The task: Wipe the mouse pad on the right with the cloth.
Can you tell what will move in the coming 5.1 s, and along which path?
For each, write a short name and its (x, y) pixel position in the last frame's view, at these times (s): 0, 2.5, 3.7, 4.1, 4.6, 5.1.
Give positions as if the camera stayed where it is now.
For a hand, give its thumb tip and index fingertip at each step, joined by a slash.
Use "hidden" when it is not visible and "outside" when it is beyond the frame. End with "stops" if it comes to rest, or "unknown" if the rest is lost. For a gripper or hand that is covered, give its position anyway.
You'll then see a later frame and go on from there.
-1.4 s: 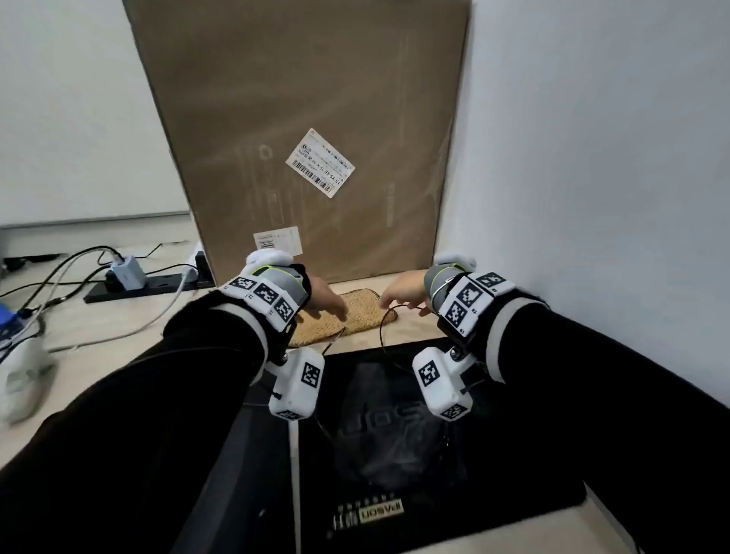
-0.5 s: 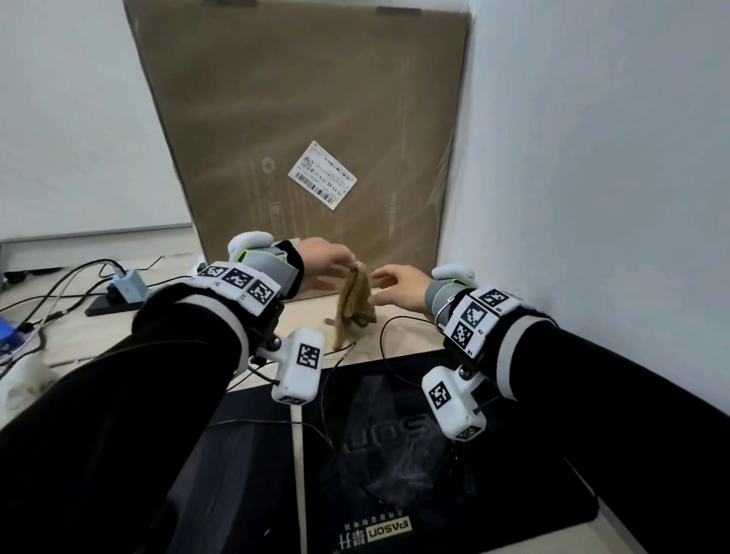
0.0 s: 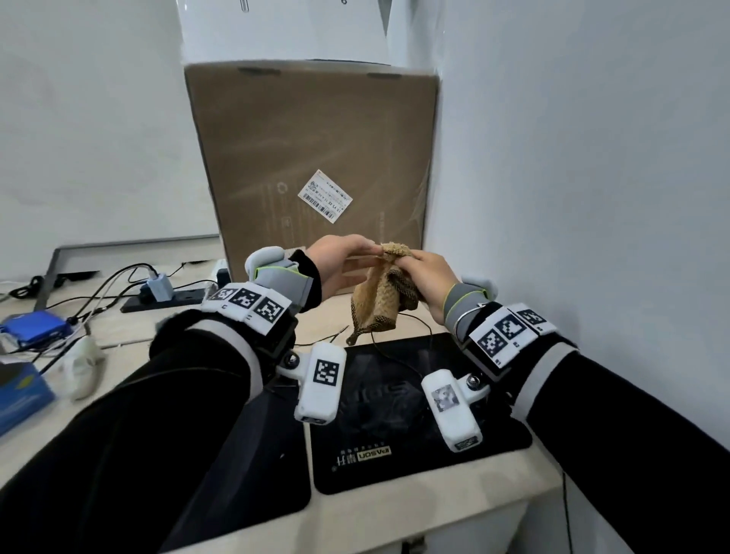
tan knitted cloth: (381, 295) (441, 371) (361, 360) (324, 419) (340, 360) (319, 366)
left hand: (375, 246)/(382, 249) (312, 358)/(308, 349) (320, 396)/(327, 359) (313, 404)/(312, 368) unknown
right hand: (393, 260)/(384, 264) (437, 354)/(435, 343) (369, 362)/(363, 343) (335, 435)/(326, 399) (346, 365)/(344, 343) (324, 377)/(324, 354)

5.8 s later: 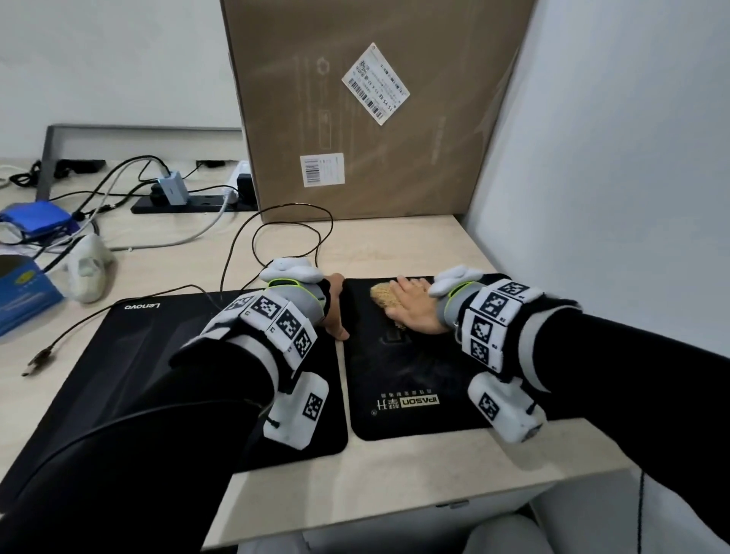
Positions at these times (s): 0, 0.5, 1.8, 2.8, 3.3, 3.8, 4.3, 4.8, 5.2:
tan knitted cloth: (387, 296) (413, 289) (519, 349) (492, 366) (381, 371) (501, 326) (364, 322) (467, 294) (352, 328)
left hand: (347, 338)/(334, 287) (346, 338)/(333, 281) (339, 341)/(339, 306) (340, 321)/(337, 305) (335, 322)/(338, 311) (338, 297)/(337, 292) stops
right hand: (387, 309)/(393, 282) (417, 300)/(420, 277) (522, 369)/(530, 336) (492, 391)/(502, 349) (398, 388)/(391, 347) (506, 338)/(515, 312) (368, 343)/(374, 307) (472, 308)/(480, 282) (360, 344)/(354, 310)

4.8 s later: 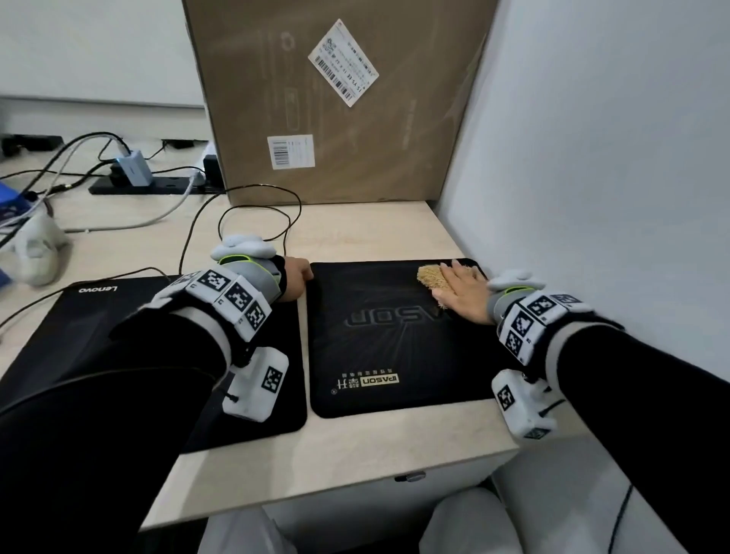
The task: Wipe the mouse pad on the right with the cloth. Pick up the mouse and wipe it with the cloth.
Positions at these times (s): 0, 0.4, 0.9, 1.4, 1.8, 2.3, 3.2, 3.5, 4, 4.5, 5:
tan knitted cloth: (432, 278) (316, 310) (450, 268) (326, 335) (447, 287) (369, 326) (387, 300) (392, 305) (394, 312) (419, 309) (375, 266)
black wired mouse: hidden hidden hidden hidden hidden hidden (140, 382) (161, 358) (350, 287) (393, 271) (331, 250)
left hand: (297, 281)/(306, 274) (299, 276)/(306, 271) (299, 275)/(304, 275) (296, 286)/(302, 273) (306, 311)/(306, 277) (306, 309)/(306, 273) (191, 377)/(143, 344) (200, 350)/(170, 344) (370, 273)/(351, 278) (368, 221)/(388, 260) (284, 216)/(339, 226)
right hand: (437, 290)/(446, 266) (322, 326)/(318, 292) (451, 278)/(457, 257) (339, 353)/(330, 316) (449, 303)/(453, 274) (381, 338)/(362, 309) (382, 259)/(385, 258) (394, 267)/(390, 272) (377, 253)/(367, 262) (392, 278)/(396, 261) (356, 239)/(349, 242)

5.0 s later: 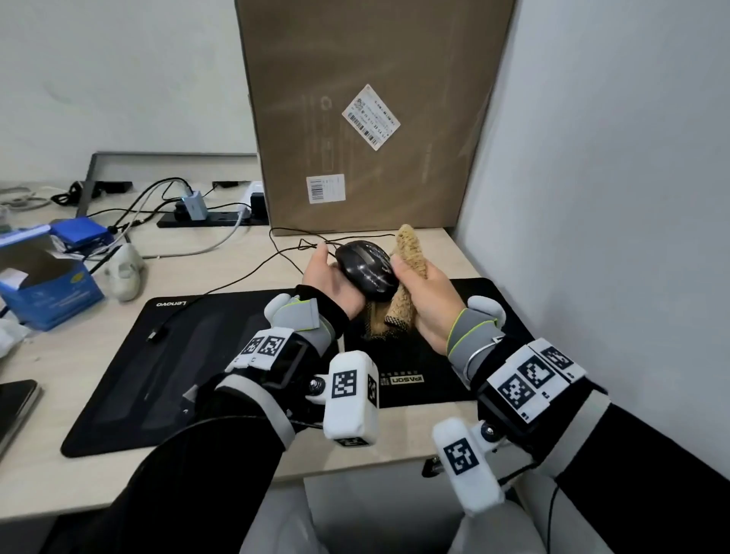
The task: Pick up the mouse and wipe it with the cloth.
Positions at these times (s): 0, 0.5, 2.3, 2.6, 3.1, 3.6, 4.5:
tan knitted cloth: (404, 280) (328, 280) (318, 294) (355, 255) (319, 297) (356, 253) (349, 283)
black wired mouse: (366, 268) (312, 268) (315, 261) (339, 298) (317, 268) (334, 299) (330, 272)
left hand: (329, 241)/(372, 249) (290, 238)/(340, 245) (304, 256)/(349, 262) (322, 250)/(365, 262) (293, 250)/(339, 264) (310, 259)/(349, 271) (316, 260)/(358, 262)
right hand: (388, 258)/(382, 260) (322, 278)/(337, 246) (323, 325)/(309, 279) (344, 239)/(338, 265) (313, 316)/(322, 268) (354, 201)/(344, 211) (340, 312)/(330, 272)

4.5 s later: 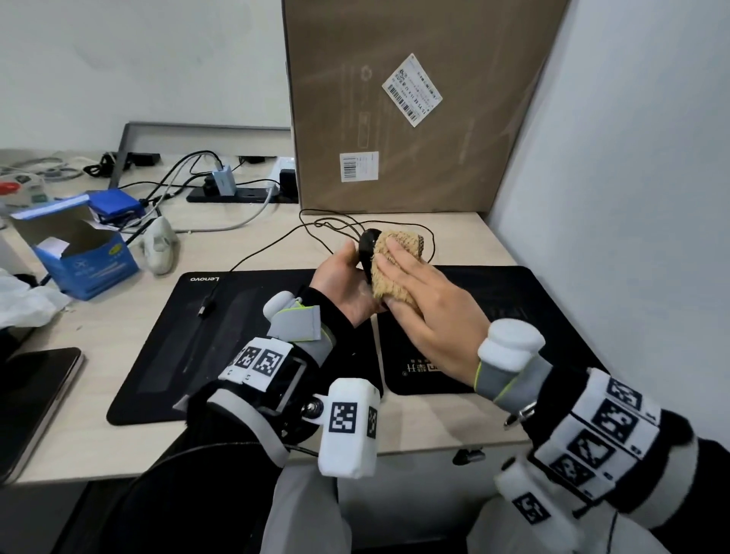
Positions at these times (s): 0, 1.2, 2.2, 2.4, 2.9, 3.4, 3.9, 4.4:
tan knitted cloth: (395, 265) (419, 285) (365, 242) (356, 256) (400, 292) (376, 241) (360, 249) (398, 301)
black wired mouse: (370, 254) (364, 281) (379, 288) (371, 289) (347, 263) (363, 273) (361, 282) (342, 264)
left hand: (355, 240)/(399, 244) (351, 262)/(373, 263) (354, 251)/(393, 258) (348, 246)/(382, 243) (322, 243)/(361, 243) (355, 233)/(389, 241) (321, 238)/(385, 239) (332, 246)/(340, 252)
right hand: (385, 295)/(373, 253) (428, 235)/(411, 248) (371, 236)/(365, 219) (355, 251)/(348, 232) (406, 283)/(403, 277) (372, 205)/(371, 205) (361, 250)/(353, 233) (409, 264)/(402, 255)

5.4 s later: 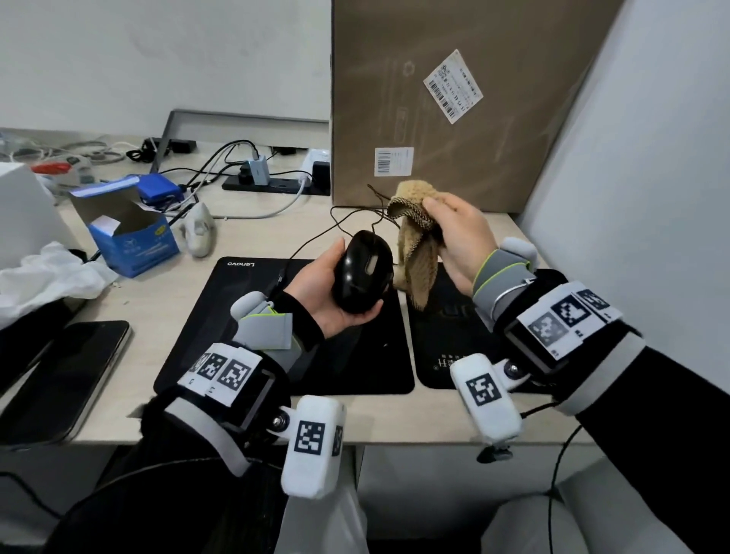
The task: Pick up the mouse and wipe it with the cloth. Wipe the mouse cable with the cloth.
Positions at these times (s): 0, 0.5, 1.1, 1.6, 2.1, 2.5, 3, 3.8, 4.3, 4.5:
tan knitted cloth: (416, 238) (378, 264) (376, 266) (406, 245) (370, 175) (410, 189) (426, 179) (437, 170) (384, 82) (381, 72)
black wired mouse: (363, 272) (319, 265) (304, 253) (271, 256) (335, 249) (294, 237) (273, 249) (247, 271) (283, 277) (280, 284)
left hand: (343, 236)/(379, 253) (328, 218)/(356, 252) (318, 216)/(340, 252) (276, 220)/(301, 250) (321, 168)/(347, 199) (314, 144)/(321, 162) (298, 135)/(308, 162) outside outside outside
right hand: (422, 201)/(411, 201) (367, 245)/(349, 218) (359, 247)/(358, 242) (391, 222)/(388, 226) (349, 139)/(347, 146) (392, 155)/(388, 160) (415, 141)/(411, 151) (428, 120)/(426, 130) (376, 15)/(378, 31) (373, 0)/(368, 22)

